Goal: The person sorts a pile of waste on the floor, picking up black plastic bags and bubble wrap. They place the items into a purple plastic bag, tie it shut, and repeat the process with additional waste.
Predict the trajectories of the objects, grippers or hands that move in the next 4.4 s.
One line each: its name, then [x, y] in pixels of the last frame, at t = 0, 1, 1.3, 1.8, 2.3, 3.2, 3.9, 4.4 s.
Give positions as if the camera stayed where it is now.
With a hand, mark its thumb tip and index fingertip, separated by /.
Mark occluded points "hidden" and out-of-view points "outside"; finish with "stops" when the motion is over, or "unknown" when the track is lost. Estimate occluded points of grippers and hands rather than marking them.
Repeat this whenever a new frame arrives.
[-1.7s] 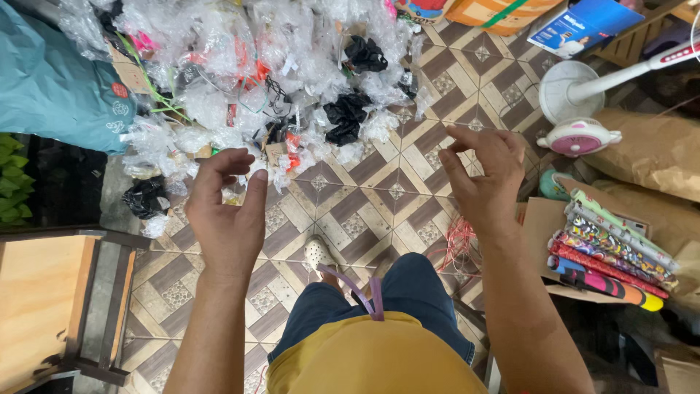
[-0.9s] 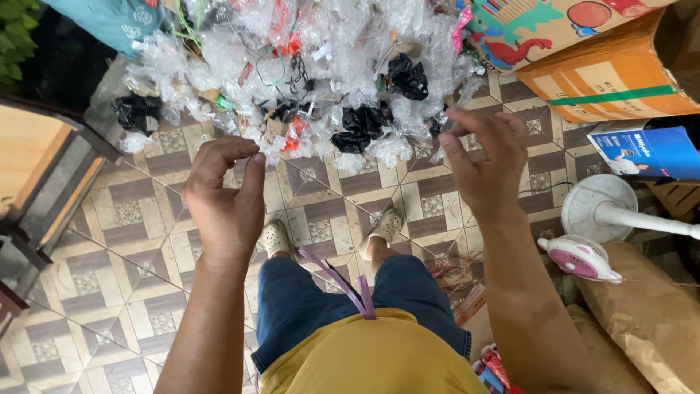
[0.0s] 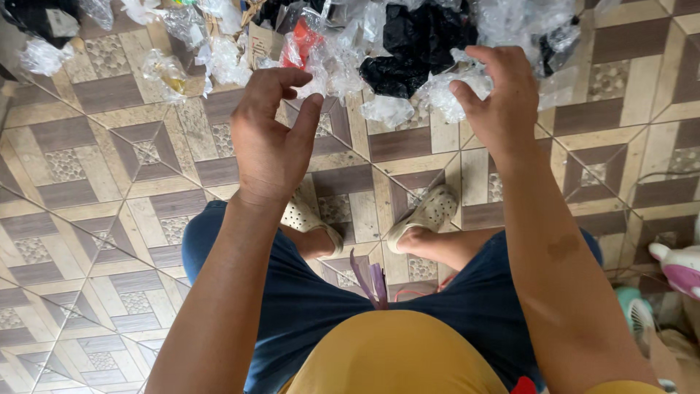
crumpled black plastic bag: [416, 46] [381, 105] [266, 137] [197, 144] [191, 154] [156, 121] [346, 37] outside
wad of clear bubble wrap: [523, 22] [523, 22] [523, 22] [523, 22] [523, 22] [523, 22] [508, 16] outside
left hand: [315, 98]/[305, 77] [282, 137]/[263, 97] [248, 171]/[231, 72] [147, 93]/[148, 60] [161, 121]/[185, 91] [137, 96]/[88, 56] [349, 49]/outside outside
right hand: [451, 88]/[472, 52] [403, 111]/[406, 95] [289, 148]/[284, 122] [221, 183]/[250, 80] [235, 153]/[213, 130] [366, 153]/[384, 121] [504, 33]/outside outside

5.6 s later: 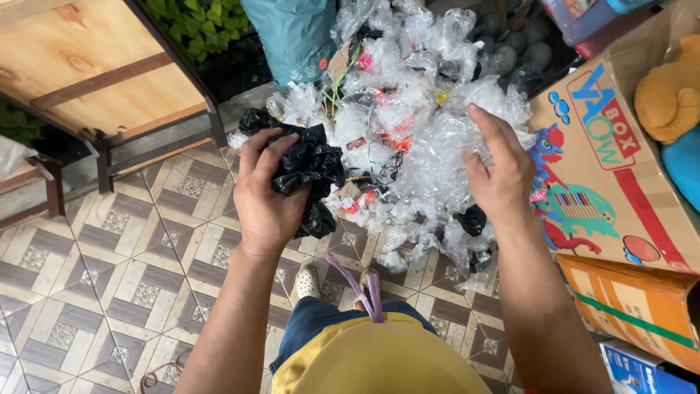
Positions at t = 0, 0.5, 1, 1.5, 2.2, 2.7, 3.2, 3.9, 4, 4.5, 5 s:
crumpled black plastic bag: [307, 172] [339, 214] [315, 186] [358, 188] [271, 191] [222, 200] [131, 227] outside outside outside outside
wad of clear bubble wrap: [446, 153] [372, 173] [366, 158] [389, 154] [423, 86] [346, 106] [222, 112] outside outside outside outside
left hand: [304, 179]/[294, 130] [334, 221]/[340, 156] [308, 205]/[280, 121] [357, 204]/[362, 138] [266, 200]/[219, 145] [224, 208]/[156, 146] [134, 235]/outside outside outside outside outside
right hand: [464, 151]/[482, 100] [394, 154]/[393, 105] [391, 158]/[405, 105] [391, 189]/[382, 112] [425, 83]/[461, 5] [390, 86]/[424, 20] [294, 88]/[350, 5] [92, 89]/outside [88, 91]/[58, 0] outside outside

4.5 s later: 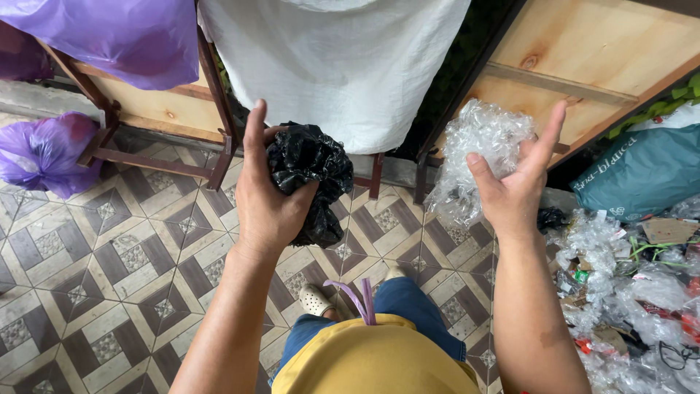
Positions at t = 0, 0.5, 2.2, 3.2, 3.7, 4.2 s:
crumpled black plastic bag: [311, 175] [294, 173] outside outside outside outside
wad of clear bubble wrap: [478, 159] [452, 119] [260, 114] [329, 148] outside outside
purple plastic bag: [115, 35] [115, 35] outside outside outside outside
left hand: [311, 183]/[263, 112] [295, 172]/[257, 88] outside outside outside outside
right hand: [479, 161]/[557, 119] [442, 115]/[524, 64] [248, 116]/[265, 67] [323, 146]/[372, 77] outside outside

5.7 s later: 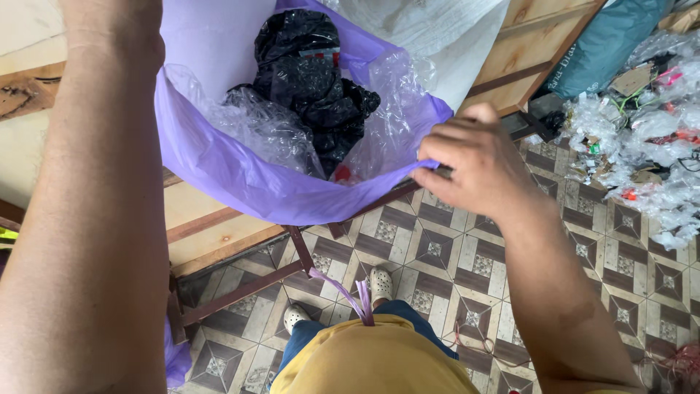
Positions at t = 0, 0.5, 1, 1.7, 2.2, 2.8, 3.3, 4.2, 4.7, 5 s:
crumpled black plastic bag: [310, 88] [452, 129] [441, 168] [445, 175] [449, 181] [484, 193] [483, 198] [465, 215] [458, 186] [424, 193]
wad of clear bubble wrap: [257, 131] [429, 191] [421, 209] [438, 177] [453, 148] hidden hidden hidden hidden hidden
purple plastic bag: [301, 131] [428, 159] [435, 182] [424, 201] [456, 204] [489, 218] [472, 181] [468, 188] [456, 203] [437, 216]
right hand: [409, 167]/[428, 163] [536, 152]/[562, 92] [508, 175]/[520, 154] [465, 171]/[446, 166] [463, 191]/[459, 194] [510, 179]/[505, 178] [492, 182]/[493, 162] [480, 202]/[468, 195] [486, 186]/[488, 175] [456, 190]/[460, 183]

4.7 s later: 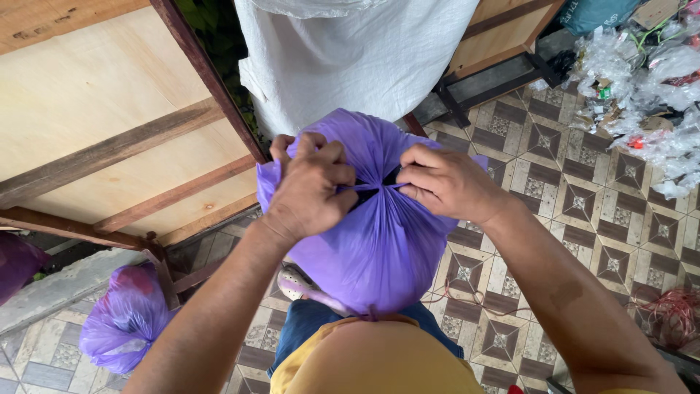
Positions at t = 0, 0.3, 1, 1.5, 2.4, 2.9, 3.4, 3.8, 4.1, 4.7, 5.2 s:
crumpled black plastic bag: [366, 195] [333, 202] [337, 193] [356, 191] [394, 186] [394, 185] [383, 209] [374, 242] [352, 270] [273, 296] outside
purple plastic bag: [364, 213] [347, 227] [350, 213] [350, 178] [377, 175] [378, 177] [355, 195] [330, 230] [328, 264] [245, 272] [49, 387]
left hand: [351, 200]/[350, 191] [336, 194]/[332, 190] [333, 166]/[335, 167] [373, 197]/[373, 165] [388, 167]/[387, 157] [385, 163]/[385, 156] [381, 187]/[382, 176] [369, 216]/[365, 209] [341, 246]/[333, 240] [229, 309]/[223, 306] outside
right hand: [398, 194]/[399, 181] [372, 195]/[378, 188] [369, 187]/[376, 186] [374, 178]/[366, 171] [401, 152]/[402, 152] [394, 159]/[397, 151] [392, 181]/[385, 180] [383, 206]/[376, 201] [384, 234]/[384, 204] [355, 252]/[319, 250] [194, 320]/[178, 311]

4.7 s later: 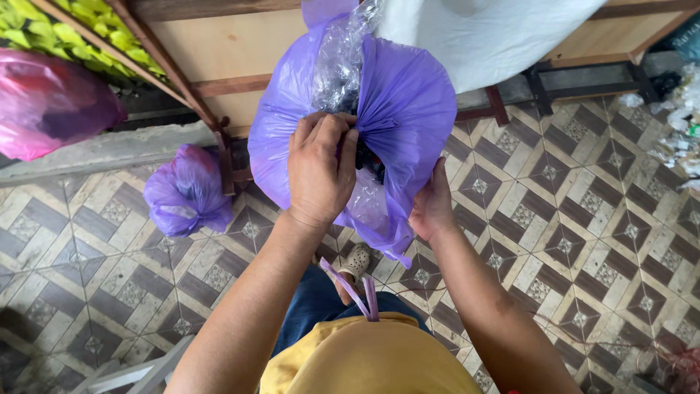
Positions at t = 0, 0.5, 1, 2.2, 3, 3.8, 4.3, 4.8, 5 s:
crumpled black plastic bag: [367, 161] [195, 178] hidden hidden hidden hidden hidden hidden hidden
purple plastic bag: [352, 129] [175, 156] outside [152, 115] [152, 115] hidden hidden hidden hidden
left hand: [354, 131]/[350, 127] [134, 161]/[132, 160] outside [335, 190]/[340, 174] [608, 254]/[622, 240] outside outside outside outside
right hand: [444, 160]/[405, 152] [290, 161]/[269, 157] [129, 188]/[144, 137] [396, 234]/[437, 203] [630, 347]/[680, 340] outside outside outside outside

